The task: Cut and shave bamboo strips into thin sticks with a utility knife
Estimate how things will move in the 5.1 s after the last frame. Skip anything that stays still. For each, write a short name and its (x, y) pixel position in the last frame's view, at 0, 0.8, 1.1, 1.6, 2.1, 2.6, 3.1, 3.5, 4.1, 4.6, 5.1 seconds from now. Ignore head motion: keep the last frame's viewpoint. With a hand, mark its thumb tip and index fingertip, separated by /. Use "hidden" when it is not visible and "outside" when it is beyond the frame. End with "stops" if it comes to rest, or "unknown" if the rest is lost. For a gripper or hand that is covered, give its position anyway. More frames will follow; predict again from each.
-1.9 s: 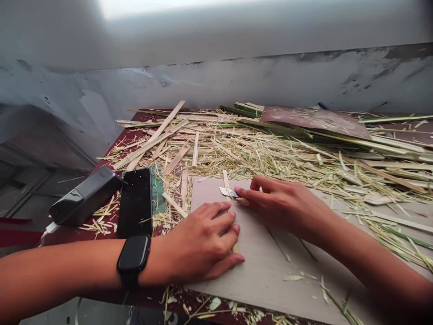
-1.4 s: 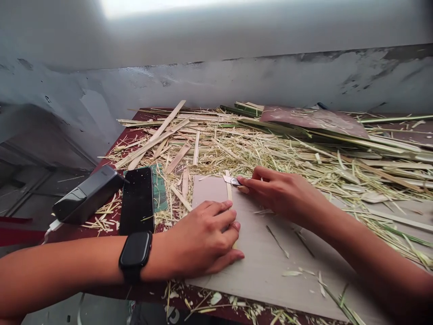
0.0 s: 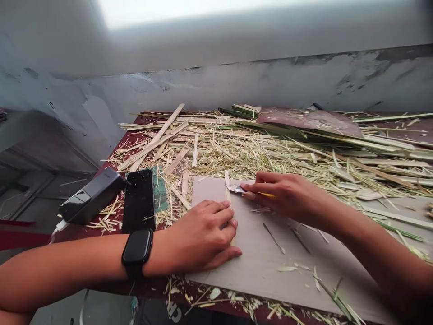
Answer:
yellow utility knife: (257, 192) (259, 181) (264, 178) (270, 173) (247, 196) (269, 172) (253, 194) (266, 183) (246, 194) (254, 186) (251, 187)
short thin bamboo strip: (229, 207) (230, 208) (228, 222) (228, 200) (209, 198) (215, 198) (222, 205) (230, 201) (223, 191) stops
left hand: (243, 252)/(234, 226) (244, 256)/(235, 224) (231, 240)/(236, 236) (224, 201)/(230, 182) (219, 191)/(210, 175) (220, 193)/(206, 183) (228, 204)/(218, 184) (229, 203)/(220, 187) (221, 194)/(209, 192) stops
right hand: (249, 195)/(239, 193) (250, 183)/(246, 179) (256, 179)/(248, 174) (259, 174)/(250, 168) (245, 195)/(230, 189) (257, 176)/(248, 169) (239, 200)/(232, 182) (249, 187)/(251, 181) (232, 194)/(247, 199) (244, 186)/(257, 194) (238, 189)/(250, 195)

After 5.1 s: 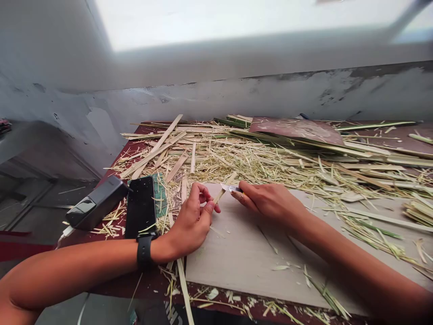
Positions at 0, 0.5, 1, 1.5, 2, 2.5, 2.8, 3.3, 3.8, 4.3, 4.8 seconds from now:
yellow utility knife: (244, 191) (244, 189) (269, 163) (255, 175) (263, 187) (263, 187) (263, 187) (254, 180) (257, 178) (251, 187) (249, 200)
short thin bamboo strip: (218, 197) (216, 195) (213, 193) (225, 224) (221, 220) (221, 220) (221, 220) (219, 211) (227, 214) (227, 213) (227, 218)
long flat bamboo strip: (181, 269) (181, 269) (181, 269) (181, 269) (181, 269) (205, 270) (215, 252) (215, 246) (216, 246) (218, 248) (218, 245)
left hand: (216, 200)/(207, 200) (215, 196)/(204, 196) (216, 200)/(209, 198) (214, 198)/(221, 192) (191, 172)/(192, 165) (200, 188)/(201, 172) (222, 213)/(225, 201) (227, 233)/(223, 221) (228, 238)/(232, 223) (228, 237)/(231, 220) (237, 261)/(223, 232)
right hand: (232, 193)/(245, 199) (231, 189)/(246, 193) (260, 163)/(269, 170) (245, 174)/(255, 177) (184, 317)/(175, 293) outside/(202, 311) (248, 241)/(229, 230) (244, 179)/(239, 173) (253, 177)/(243, 173) (246, 187)/(234, 182) (242, 200)/(233, 195)

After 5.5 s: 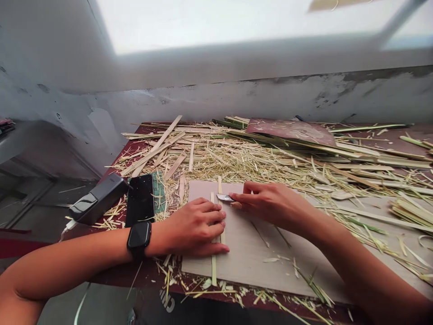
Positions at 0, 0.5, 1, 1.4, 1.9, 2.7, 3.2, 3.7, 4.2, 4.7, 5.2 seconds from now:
left hand: (231, 250)/(218, 229) (231, 250)/(218, 230) (232, 250)/(219, 231) (231, 248)/(220, 230) (219, 235)/(216, 230) (228, 245)/(225, 229) (231, 247)/(226, 231) (232, 247)/(227, 232) (231, 248)/(228, 231) (232, 255)/(229, 229) (233, 252)/(230, 231)

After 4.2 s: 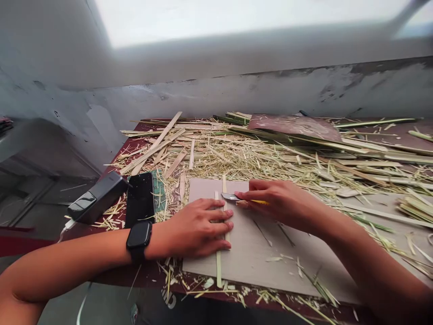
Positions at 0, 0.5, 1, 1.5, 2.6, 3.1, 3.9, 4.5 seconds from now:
yellow utility knife: (248, 200) (248, 198) (245, 201) (244, 194) (246, 200) (247, 198) (243, 195) (245, 188)
right hand: (243, 202)/(235, 200) (240, 200)/(233, 200) (241, 202)/(234, 199) (237, 195)/(231, 193) (240, 200)/(232, 198) (240, 199)/(233, 199) (236, 196)/(229, 196) (238, 188)/(233, 187)

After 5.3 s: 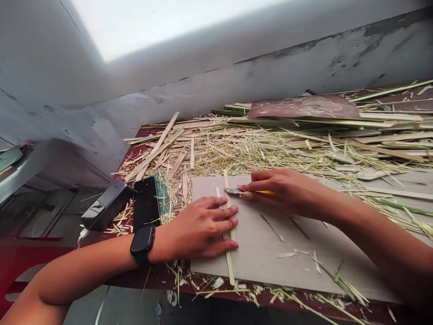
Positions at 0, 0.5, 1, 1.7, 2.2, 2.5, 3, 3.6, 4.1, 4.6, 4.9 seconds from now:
yellow utility knife: (252, 191) (247, 190) (249, 189) (254, 190) (251, 189) (249, 191) (247, 181) (250, 188) (245, 187) (246, 183) (247, 184)
right hand: (246, 194)/(238, 193) (239, 189)/(237, 190) (242, 190)/(237, 191) (246, 192)/(241, 193) (242, 191)/(237, 191) (240, 191)/(238, 190) (238, 181)/(236, 180) (242, 191)/(237, 191) (237, 187)/(234, 186) (238, 185)/(233, 183) (242, 185)/(237, 184)

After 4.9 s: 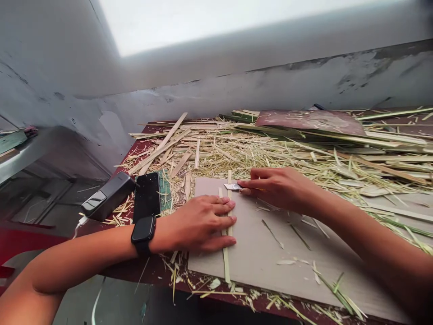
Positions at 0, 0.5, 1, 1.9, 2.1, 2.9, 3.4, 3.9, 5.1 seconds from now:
right hand: (246, 189)/(240, 188) (248, 190)/(241, 188) (241, 190)/(240, 190) (247, 190)/(241, 190) (242, 189)/(240, 189) (242, 189)/(239, 191) (239, 182)/(241, 184) (245, 191)/(240, 192) (239, 190)/(236, 190)

